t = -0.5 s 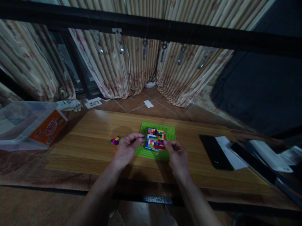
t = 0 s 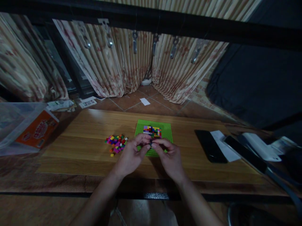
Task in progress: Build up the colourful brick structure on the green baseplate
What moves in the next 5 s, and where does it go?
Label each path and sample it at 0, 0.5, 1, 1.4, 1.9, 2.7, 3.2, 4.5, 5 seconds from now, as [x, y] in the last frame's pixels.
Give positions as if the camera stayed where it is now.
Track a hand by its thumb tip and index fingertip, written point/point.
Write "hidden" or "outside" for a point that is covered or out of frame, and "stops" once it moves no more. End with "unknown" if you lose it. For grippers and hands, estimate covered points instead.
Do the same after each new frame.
small purple brick: [151, 143] [164, 140] [161, 141] [161, 141] [158, 141] stops
left hand: [151, 146]/[152, 139] [141, 139]/[143, 134] [141, 145]/[145, 139] [142, 146]/[147, 142] [142, 147]/[147, 144] [142, 148]/[148, 145] [142, 143]/[143, 137] [142, 142]/[144, 140] [141, 142]/[144, 141]
right hand: [154, 145]/[151, 144] [166, 139]/[165, 138] [163, 143]/[159, 140] [162, 143]/[160, 140] [161, 143]/[161, 141] [160, 138]/[164, 139] [168, 136]/[167, 140] [163, 140]/[164, 139] [161, 139]/[163, 138]

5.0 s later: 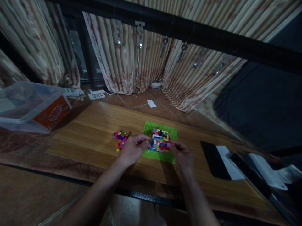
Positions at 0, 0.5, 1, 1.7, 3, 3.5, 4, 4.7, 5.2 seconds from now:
left hand: [149, 142]/[151, 141] [148, 141]/[150, 140] [128, 136]/[132, 134] [132, 135]/[133, 137] [163, 146]/[161, 144] [137, 135]/[137, 135] [139, 138]/[140, 139] [129, 134]/[130, 135] [129, 140]/[134, 139]
right hand: [168, 143]/[170, 142] [169, 142]/[171, 142] [168, 142]/[169, 143] [177, 140]/[177, 143] [173, 147]/[172, 146] [172, 145]/[171, 144] [170, 143]/[171, 143] [170, 140]/[170, 143] [169, 140]/[169, 142]

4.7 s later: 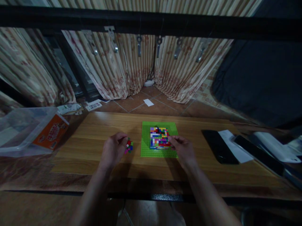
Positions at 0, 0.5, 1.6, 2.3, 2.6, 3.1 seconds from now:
small lime-green brick: hidden hidden [157, 143] [170, 141] [167, 141] [167, 139]
left hand: [127, 139]/[129, 139] [129, 145]/[133, 143] [147, 142]/[147, 142] [148, 139]/[148, 142] [149, 141]/[149, 138] [151, 141]/[152, 139]
right hand: [168, 136]/[169, 139] [167, 137]/[169, 138] [160, 146]/[159, 142] [172, 142]/[169, 142] [169, 143]/[168, 143] [167, 140]/[170, 141]

